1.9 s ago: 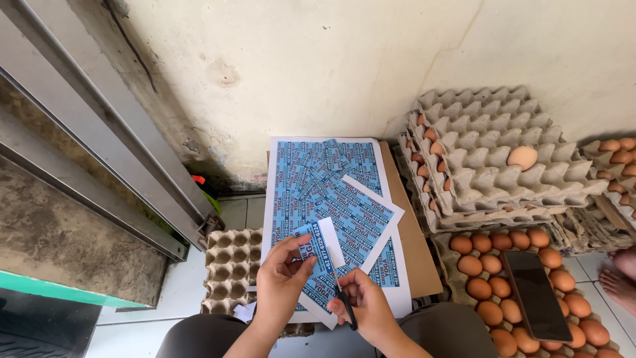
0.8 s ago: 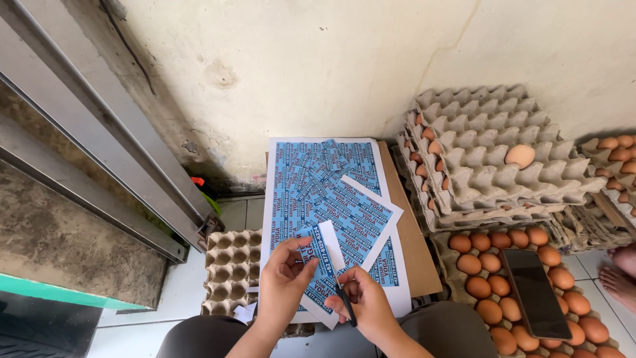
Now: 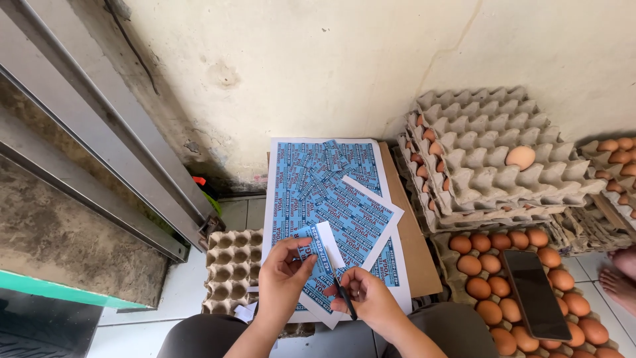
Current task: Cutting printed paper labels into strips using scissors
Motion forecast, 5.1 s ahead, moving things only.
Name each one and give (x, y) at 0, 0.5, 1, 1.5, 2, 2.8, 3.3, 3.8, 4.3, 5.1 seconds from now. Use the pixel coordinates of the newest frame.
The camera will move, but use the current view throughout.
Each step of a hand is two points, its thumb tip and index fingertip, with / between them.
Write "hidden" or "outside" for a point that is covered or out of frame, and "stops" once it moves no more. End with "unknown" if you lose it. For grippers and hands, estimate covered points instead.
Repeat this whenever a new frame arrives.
small blue printed label: (312, 251) (311, 251) (311, 249) (311, 248) (309, 251) (311, 254) (315, 256) (317, 258) (318, 260) (320, 263)
right hand: (334, 305)/(344, 289) (338, 299)/(341, 285) (336, 294)/(339, 276) (337, 293)/(340, 276) stops

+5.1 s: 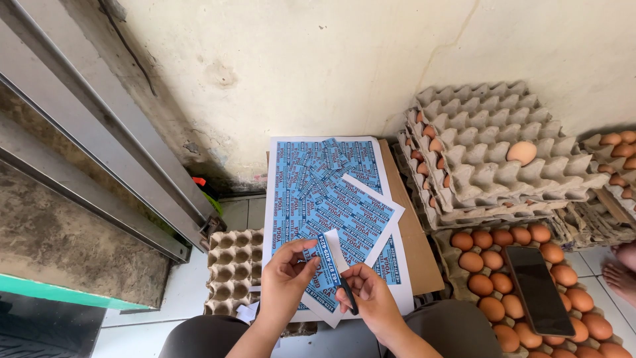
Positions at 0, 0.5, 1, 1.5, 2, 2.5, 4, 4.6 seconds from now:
black-handled scissors: (342, 281) (343, 279) (343, 279) (350, 269) (354, 261) (351, 182) (390, 203) (388, 198)
small blue printed label: (320, 263) (322, 262) (322, 262) (325, 268) (328, 264) (334, 178) hidden hidden
white paper margin strip: (336, 251) (337, 251) (337, 251) (301, 235) (301, 236) (305, 232) (318, 249) (294, 251)
partly cut blue label sheet: (351, 230) (351, 230) (351, 230) (351, 230) (351, 230) (351, 230) (353, 251) (366, 256)
left hand: (317, 264)/(316, 245) (319, 265)/(317, 245) (318, 264)/(316, 246) (317, 264)/(314, 245) (316, 270)/(313, 249) (294, 261)/(293, 243) (306, 276)/(312, 258) (284, 273)/(282, 256)
right hand: (337, 293)/(341, 280) (339, 291)/(342, 279) (338, 289)/(341, 279) (342, 279)/(347, 256) (342, 274)/(348, 249) (342, 181)/(351, 175) (397, 216)/(396, 194) (393, 208)/(388, 191)

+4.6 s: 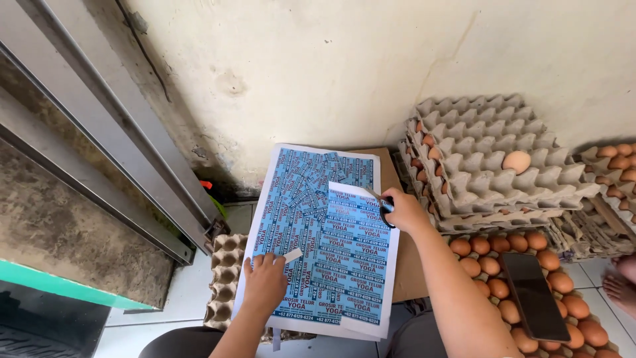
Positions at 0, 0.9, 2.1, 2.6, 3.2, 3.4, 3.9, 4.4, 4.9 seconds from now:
black-handled scissors: (384, 207) (396, 220) (397, 202) (408, 184) (414, 174) (413, 172) (430, 173) (342, 304) (339, 300)
white paper margin strip: (291, 256) (318, 251) hidden hidden hidden hidden hidden hidden hidden
partly cut blue label sheet: (355, 257) (348, 251) (351, 239) (341, 214) (343, 224) (345, 228) (319, 223) (317, 246) (319, 235)
large full blue label sheet: (318, 233) (336, 226) stops
left hand: (280, 277)/(279, 261) (307, 275)/(310, 261) (302, 260)/(290, 237) (312, 253)/(292, 215) (316, 269)/(320, 241) (313, 273)/(322, 240) (303, 263)/(304, 229) (301, 255)/(294, 221) (300, 256)/(292, 220)
right hand: (388, 216)/(384, 200) (391, 230)/(387, 220) (389, 213)/(381, 198) (395, 189)/(387, 168) (395, 181)/(405, 159) (392, 179)/(407, 156) (411, 178)/(439, 167) (332, 310)/(339, 298) (328, 306)/(337, 300)

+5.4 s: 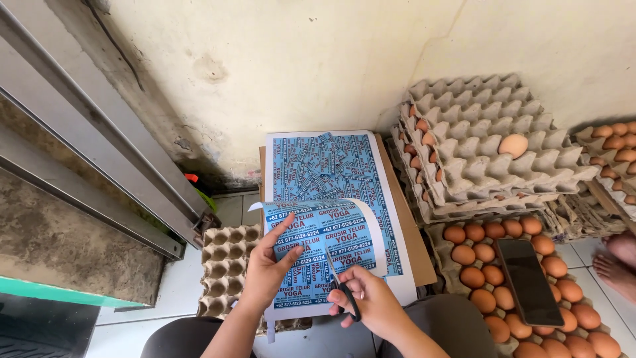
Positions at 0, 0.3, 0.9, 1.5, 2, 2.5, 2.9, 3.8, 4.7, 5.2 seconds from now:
partly cut blue label sheet: (322, 233) (326, 238) (322, 235) (313, 225) (302, 218) (307, 222) (306, 223) (310, 223) (316, 218) (319, 218)
left hand: (302, 253)/(293, 215) (306, 258)/(299, 220) (304, 263)/(277, 203) (295, 250)/(279, 213) (289, 257)/(279, 216) (293, 258)/(282, 214) (293, 257)/(281, 214) (294, 257)/(287, 215) (302, 253)/(297, 210) (304, 253)/(299, 210)
right hand: (333, 293)/(339, 284) (331, 292)/(338, 279) (330, 290)/(336, 277) (324, 295)/(332, 277) (327, 303)/(328, 282) (326, 303)/(332, 284) (326, 305)/(334, 287) (324, 303)/(334, 285) (330, 299)/(340, 283) (330, 301)/(342, 283)

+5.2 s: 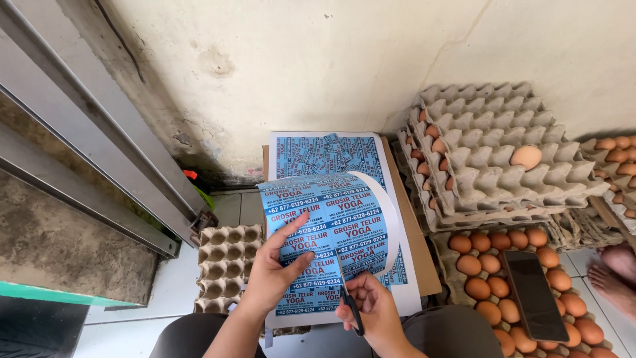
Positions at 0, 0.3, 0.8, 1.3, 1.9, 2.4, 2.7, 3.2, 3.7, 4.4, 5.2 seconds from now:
black-handled scissors: (347, 296) (348, 296) (348, 295) (348, 295) (348, 294) (348, 294) (350, 311) (396, 307) (384, 288) (370, 291) (368, 292)
partly cut blue label sheet: (329, 224) (331, 225) (331, 228) (331, 231) (333, 237) (335, 240) (321, 226) (348, 240) (342, 249) (338, 253) (337, 253)
left hand: (312, 260)/(309, 215) (314, 262)/(312, 218) (314, 265)/(312, 220) (314, 264)/(310, 220) (312, 263)/(294, 234) (316, 263)/(307, 226) (301, 250)/(287, 210) (321, 272)/(331, 211) (310, 268)/(324, 216) (310, 271)/(330, 223) (314, 276)/(335, 222)
right hand: (337, 310)/(348, 290) (340, 308)/(349, 290) (339, 309)/(348, 291) (338, 310)/(348, 293) (339, 307)/(348, 292) (337, 309)/(347, 286) (347, 332)/(345, 292) (410, 333)/(386, 280) (397, 304)/(376, 273) (382, 300)/(364, 285) (380, 303)/(362, 288)

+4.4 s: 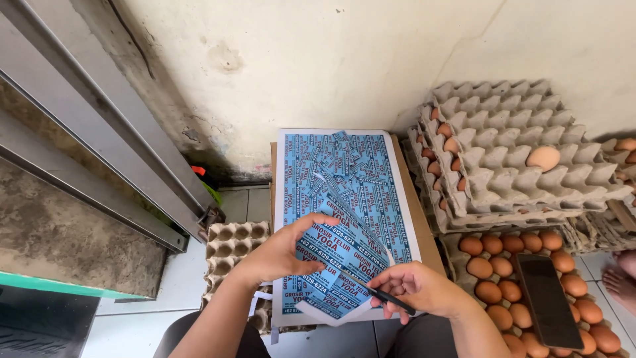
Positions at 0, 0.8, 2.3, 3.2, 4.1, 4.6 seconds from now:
black-handled scissors: (377, 293) (375, 294) (372, 292) (365, 288) (361, 288) (359, 286)
partly cut blue label sheet: (346, 255) (345, 254) (344, 251) (345, 240) (344, 244) (343, 246)
right hand: (389, 303)/(370, 287) (388, 305)/(369, 290) (379, 303)/(367, 288) (372, 303)/(361, 281) (366, 299)/(356, 280) (364, 298)/(357, 280)

